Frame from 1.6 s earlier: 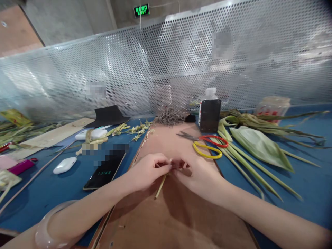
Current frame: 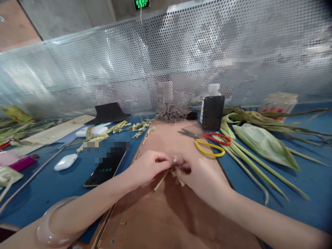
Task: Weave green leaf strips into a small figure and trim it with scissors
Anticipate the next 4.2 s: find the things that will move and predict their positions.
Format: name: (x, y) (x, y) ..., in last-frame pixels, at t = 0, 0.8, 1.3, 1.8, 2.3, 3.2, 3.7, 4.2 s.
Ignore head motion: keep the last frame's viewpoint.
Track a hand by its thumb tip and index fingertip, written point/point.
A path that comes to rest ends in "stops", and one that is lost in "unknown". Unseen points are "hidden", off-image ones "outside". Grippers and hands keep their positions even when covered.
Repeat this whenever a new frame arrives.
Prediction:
left hand: (173, 164)/(172, 173) (172, 162)/(175, 172) (173, 161)/(172, 173) (175, 161)/(173, 171) (174, 160)/(172, 172) (173, 163)/(173, 169) (173, 161)/(172, 167) (172, 162)/(173, 166)
right hand: (179, 170)/(176, 174) (183, 170)/(179, 171) (182, 169)/(181, 174) (180, 167)/(181, 175) (183, 168)/(180, 171) (180, 168)/(179, 175) (181, 161)/(180, 170) (178, 164)/(170, 165)

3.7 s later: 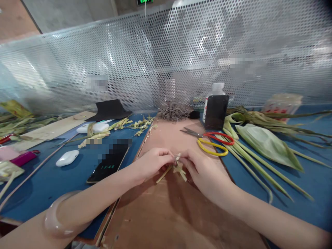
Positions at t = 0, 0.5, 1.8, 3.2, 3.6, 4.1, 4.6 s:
right hand: (185, 159)/(183, 168) (181, 162)/(174, 163) (178, 165)/(176, 167) (180, 164)/(177, 170) (179, 166)/(177, 168) (180, 164)/(180, 169) (182, 165)/(183, 170)

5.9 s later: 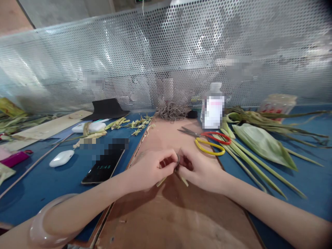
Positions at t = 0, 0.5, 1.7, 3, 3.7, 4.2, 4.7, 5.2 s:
small woven green leaf figure: (176, 168) (176, 159) (174, 167) (171, 163) (171, 157) (171, 161) stops
left hand: (176, 164)/(176, 170) (174, 159)/(175, 164) (174, 154)/(171, 162) (169, 151)/(169, 159) (161, 146)/(161, 152) (167, 152)/(166, 153) (170, 163)/(174, 162) (167, 157)/(172, 161)
right hand: (181, 168)/(184, 166) (181, 165)/(185, 166) (175, 164)/(178, 169) (190, 168)/(186, 171) (192, 160)/(189, 166) (180, 168)/(182, 168) (178, 165)/(176, 167) (185, 163)/(176, 165)

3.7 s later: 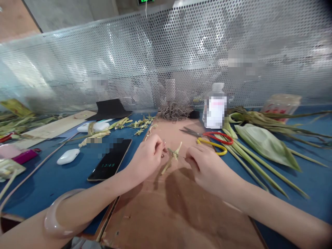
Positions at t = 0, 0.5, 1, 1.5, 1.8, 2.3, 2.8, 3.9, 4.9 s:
small woven green leaf figure: (173, 156) (173, 160) (173, 162) (173, 162) (174, 160) (176, 157) (173, 155) (171, 163) (172, 166)
left hand: (163, 145)/(163, 151) (169, 151)/(168, 153) (172, 162)/(176, 161) (169, 156)/(174, 160) (165, 153)/(170, 159) (164, 151)/(169, 154) (170, 151)/(174, 152) (174, 153)/(171, 154) (177, 152)/(176, 159)
right hand: (194, 159)/(191, 165) (182, 167)/(184, 167) (180, 164)/(178, 166) (187, 162)/(178, 164) (194, 163)/(184, 164) (191, 159)/(185, 161) (187, 155)/(178, 155) (173, 158)/(174, 164) (176, 160)/(178, 162)

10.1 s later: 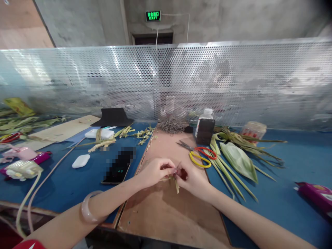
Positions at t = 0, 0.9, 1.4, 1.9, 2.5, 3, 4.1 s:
small woven green leaf figure: (175, 177) (174, 174) (174, 174) (175, 170) (172, 169) (172, 170) (170, 162)
left hand: (176, 171)/(175, 173) (176, 167)/(174, 169) (175, 166)/(173, 169) (172, 162)/(172, 165) (171, 162)/(171, 166) (170, 162)/(170, 166) (165, 154)/(164, 159)
right hand: (177, 177)/(180, 177) (176, 172)/(178, 175) (176, 168)/(179, 174) (180, 163)/(182, 170) (180, 170)/(183, 174) (183, 175)/(182, 180) (185, 171)/(184, 180)

